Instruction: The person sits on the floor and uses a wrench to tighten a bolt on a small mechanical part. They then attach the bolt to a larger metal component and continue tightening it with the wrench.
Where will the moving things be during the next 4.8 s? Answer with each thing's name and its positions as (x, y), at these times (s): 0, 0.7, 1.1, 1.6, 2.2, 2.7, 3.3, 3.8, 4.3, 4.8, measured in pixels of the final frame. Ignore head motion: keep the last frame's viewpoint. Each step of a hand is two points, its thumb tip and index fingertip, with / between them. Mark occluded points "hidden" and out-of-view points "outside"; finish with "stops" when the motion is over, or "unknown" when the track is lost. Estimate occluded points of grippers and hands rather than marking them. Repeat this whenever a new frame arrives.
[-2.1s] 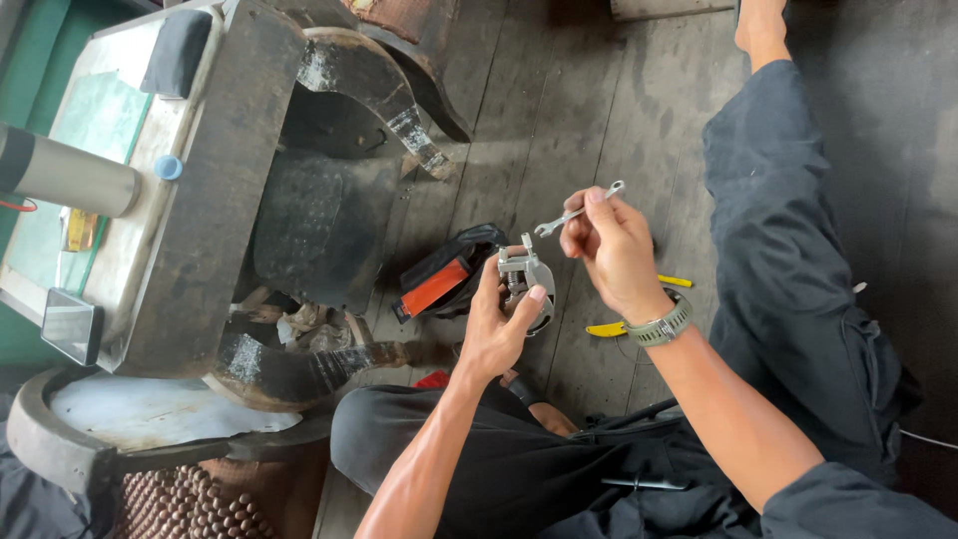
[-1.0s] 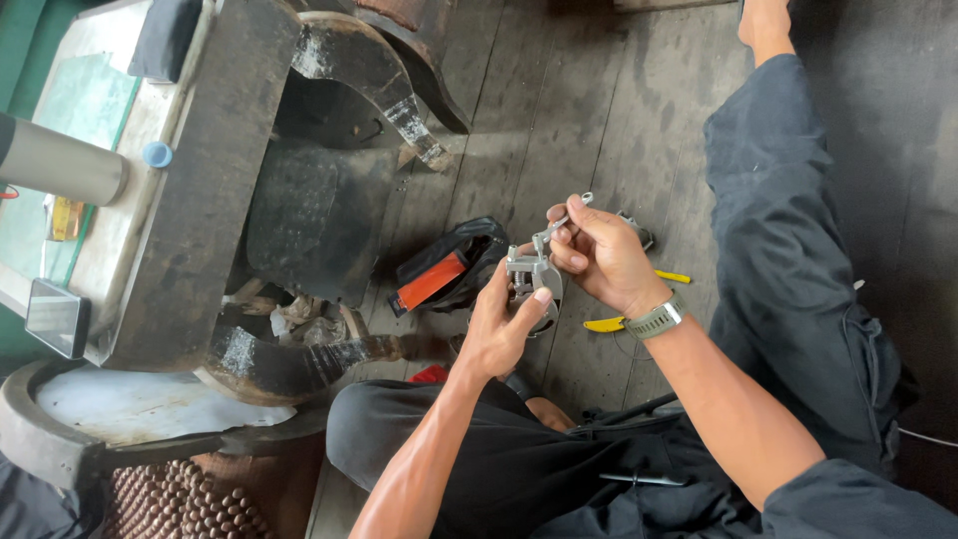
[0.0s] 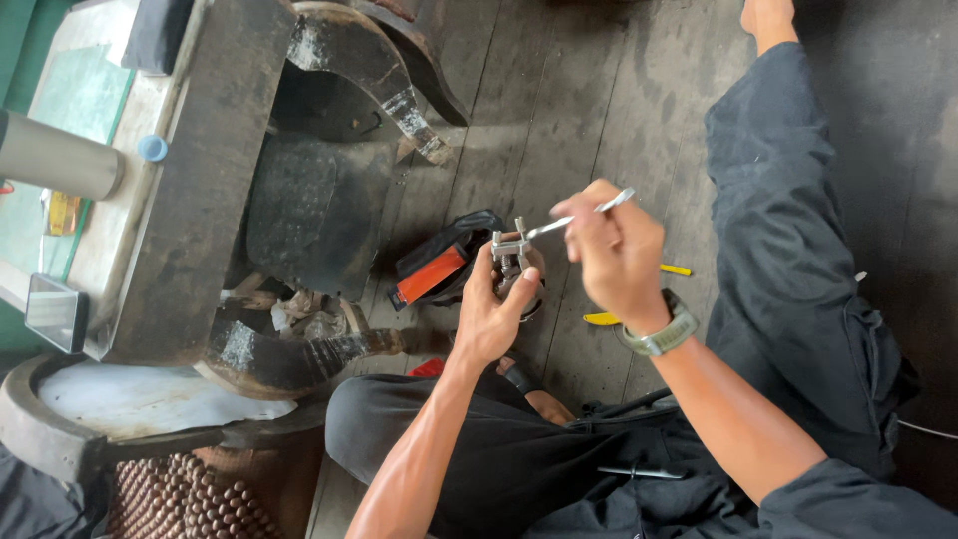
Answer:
small silver combination wrench: (578, 216) (563, 208) (560, 211) (538, 245) (569, 203) (558, 213) (564, 211) (552, 233) (552, 227) (566, 223)
round gray metal part with bolts: (516, 269) (521, 277) (523, 278) (516, 269) (520, 272) (523, 279) (516, 273) (520, 269) (549, 290) (549, 288)
left hand: (532, 275)/(516, 238) (534, 280)/(522, 241) (537, 281)/(522, 239) (537, 271)/(510, 232) (534, 275)/(516, 238) (535, 283)/(521, 240) (529, 275)/(514, 237) (542, 280)/(516, 234) (569, 315)/(555, 255) (563, 311)/(550, 250)
right hand: (578, 202)/(554, 217) (577, 184)/(555, 203) (571, 188)/(547, 208) (519, 249)/(517, 237) (580, 183)/(558, 198) (569, 189)/(544, 207) (566, 195)/(544, 206) (541, 236)/(533, 229) (542, 241)/(549, 247) (554, 204)/(565, 234)

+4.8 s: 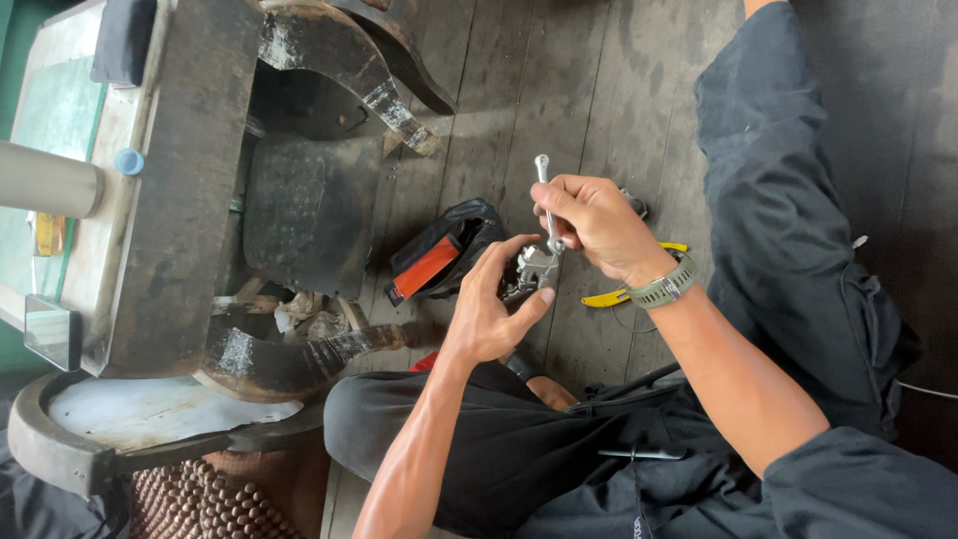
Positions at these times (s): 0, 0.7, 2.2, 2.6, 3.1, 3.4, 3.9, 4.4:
small silver combination wrench: (548, 207) (552, 191) (538, 195) (535, 201) (542, 190) (530, 228) (553, 182) (545, 192)
round gray metal part with bolts: (534, 274) (505, 261) stops
left hand: (550, 296)/(534, 235) (522, 268)/(499, 226) (508, 264)/(496, 227) (515, 272)/(509, 227) (519, 267)/(505, 231) (522, 263)/(502, 234) (514, 267)/(503, 226) (511, 265)/(501, 225)
right hand: (535, 187)/(548, 217) (560, 172)/(527, 192) (550, 185)/(534, 168) (545, 193)/(522, 171) (550, 187)/(532, 171) (506, 230)/(500, 214) (562, 173)/(550, 148) (551, 190)/(559, 180)

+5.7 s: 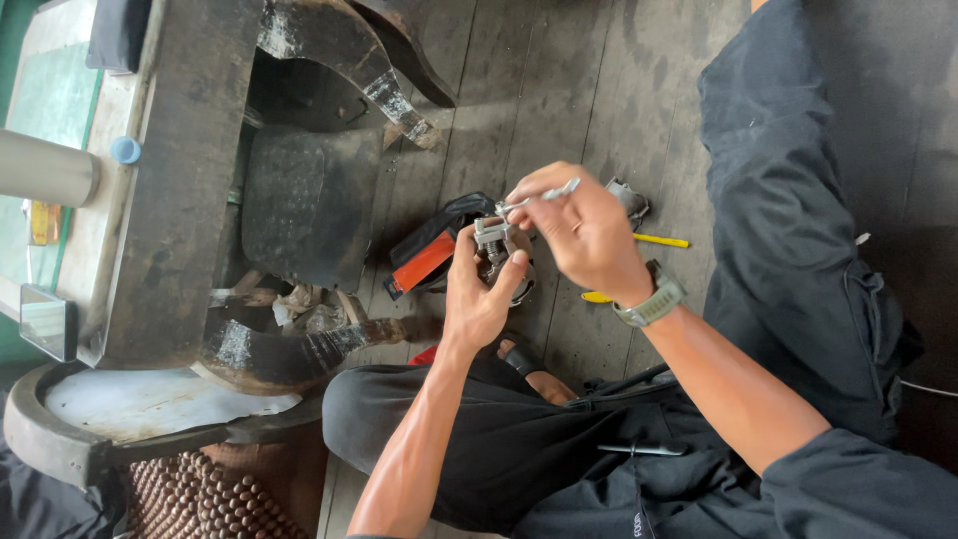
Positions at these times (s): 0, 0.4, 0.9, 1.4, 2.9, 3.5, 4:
small silver combination wrench: (539, 198) (564, 166) (539, 191) (545, 184) (529, 218) (550, 180) (542, 189)
right hand: (529, 202)/(519, 190) (575, 156)/(563, 129) (550, 179)/(534, 158) (545, 181)/(533, 167) (504, 221)/(501, 208) (555, 170)/(538, 155) (542, 179)/(527, 165)

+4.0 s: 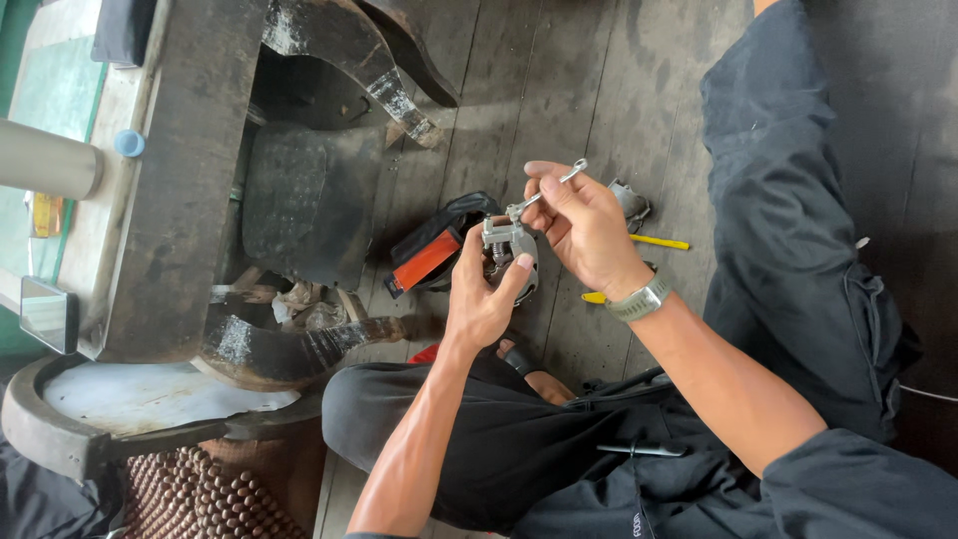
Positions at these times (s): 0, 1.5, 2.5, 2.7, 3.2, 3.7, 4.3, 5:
small silver combination wrench: (546, 189) (561, 176) (518, 216) (522, 213) (538, 204) (515, 225) (519, 223) (534, 207)
round gray metal part with bolts: (510, 259) (501, 271) (495, 285) (488, 287) (476, 291) (482, 294) stops
left hand: (523, 258)/(506, 220) (520, 274)/(498, 231) (507, 284)/(500, 251) (501, 282)/(488, 250) (487, 289)/(467, 260) (493, 294)/(480, 261) stops
right hand: (546, 179)/(531, 165) (581, 153)/(546, 186) (525, 196)/(507, 226) (529, 198)/(508, 221) (547, 196)/(520, 206) (523, 204)/(505, 231) (525, 208)/(506, 227) (542, 191)/(519, 211)

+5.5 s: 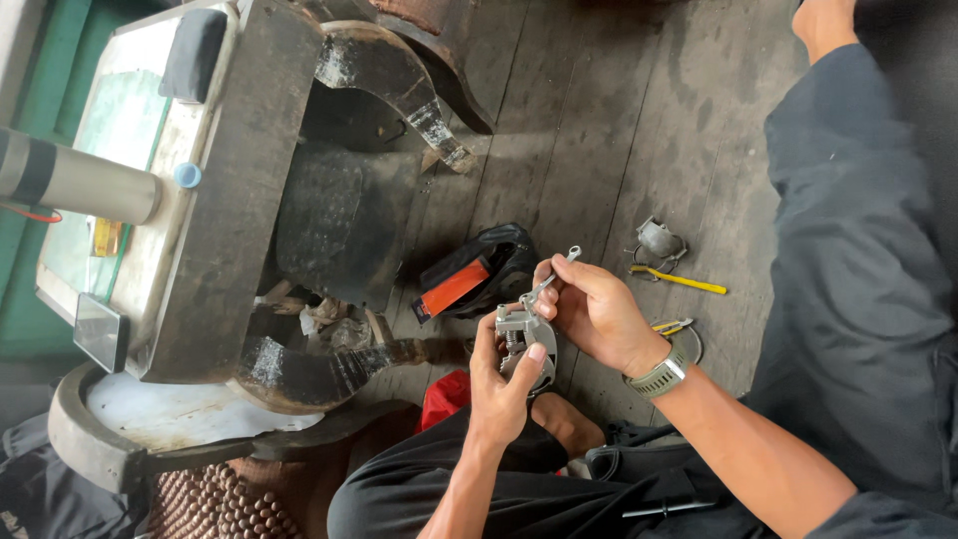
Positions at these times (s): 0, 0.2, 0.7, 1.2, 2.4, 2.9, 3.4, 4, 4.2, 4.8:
small silver combination wrench: (551, 277) (560, 269) (582, 261) (551, 278) (569, 260) (551, 282) (558, 283) (564, 266) (554, 276) (556, 277)
right hand: (555, 255)/(543, 284) (563, 258)/(542, 275) (584, 253)/(558, 260) (555, 257)/(542, 284) (572, 250)/(551, 266) (555, 264)/(535, 277) (544, 281)/(532, 293) (568, 252)/(549, 262) (561, 259)/(540, 269) (559, 262)/(535, 276)

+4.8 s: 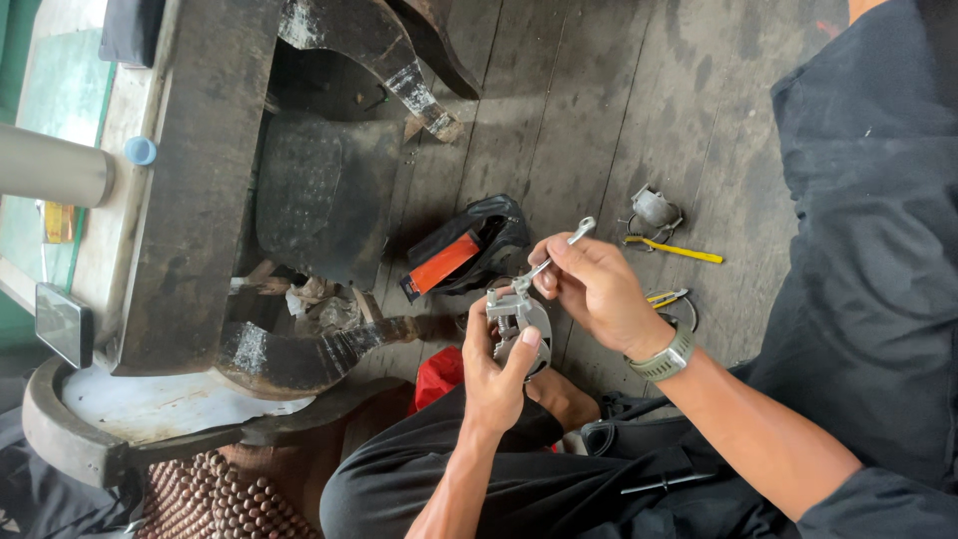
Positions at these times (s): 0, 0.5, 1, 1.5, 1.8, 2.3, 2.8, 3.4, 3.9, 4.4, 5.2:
small silver combination wrench: (552, 256) (568, 296) (559, 247) (556, 253) (548, 298) (561, 245) (548, 257) (566, 287) (555, 255) (567, 264) (564, 245)
right hand: (555, 240)/(530, 255) (535, 286)/(522, 283) (563, 229)/(540, 247) (555, 237)/(531, 254) (520, 297)/(514, 289) (565, 228)/(542, 244) (550, 237)/(528, 256) (537, 277)/(522, 281) (556, 237)/(534, 256) (547, 256)/(528, 270) (563, 228)/(540, 245)

